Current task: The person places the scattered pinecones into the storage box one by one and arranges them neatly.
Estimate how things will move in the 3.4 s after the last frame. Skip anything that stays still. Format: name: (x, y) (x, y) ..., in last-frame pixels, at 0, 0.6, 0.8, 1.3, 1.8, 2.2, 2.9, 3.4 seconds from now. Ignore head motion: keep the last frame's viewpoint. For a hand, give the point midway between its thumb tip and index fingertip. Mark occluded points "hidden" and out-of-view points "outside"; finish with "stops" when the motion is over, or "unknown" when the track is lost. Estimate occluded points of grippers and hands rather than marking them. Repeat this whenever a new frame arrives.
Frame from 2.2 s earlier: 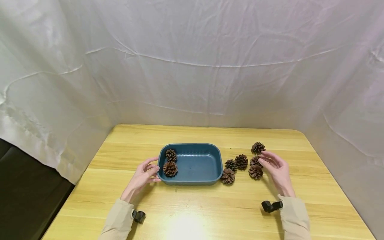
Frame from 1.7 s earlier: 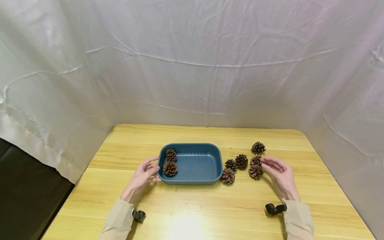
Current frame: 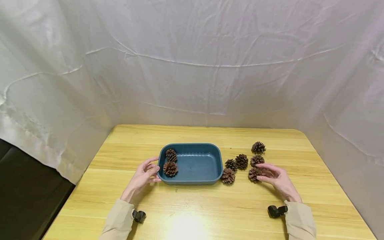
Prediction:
brown pinecone: (255, 175) (254, 175) (254, 174) (254, 170) (253, 163) (251, 156) (243, 148) (237, 146)
right hand: (258, 172) (257, 173) (258, 173) (258, 168) (258, 159) (255, 152) (248, 145) (241, 144)

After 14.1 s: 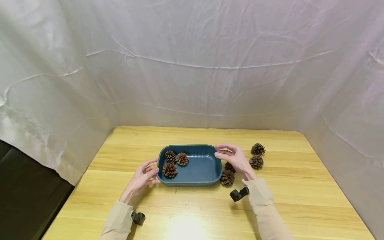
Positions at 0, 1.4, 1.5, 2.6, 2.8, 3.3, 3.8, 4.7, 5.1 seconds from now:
right hand: (217, 151) (237, 171) (237, 172) (233, 176) (232, 176) (232, 177) (231, 178) (234, 172) (234, 169)

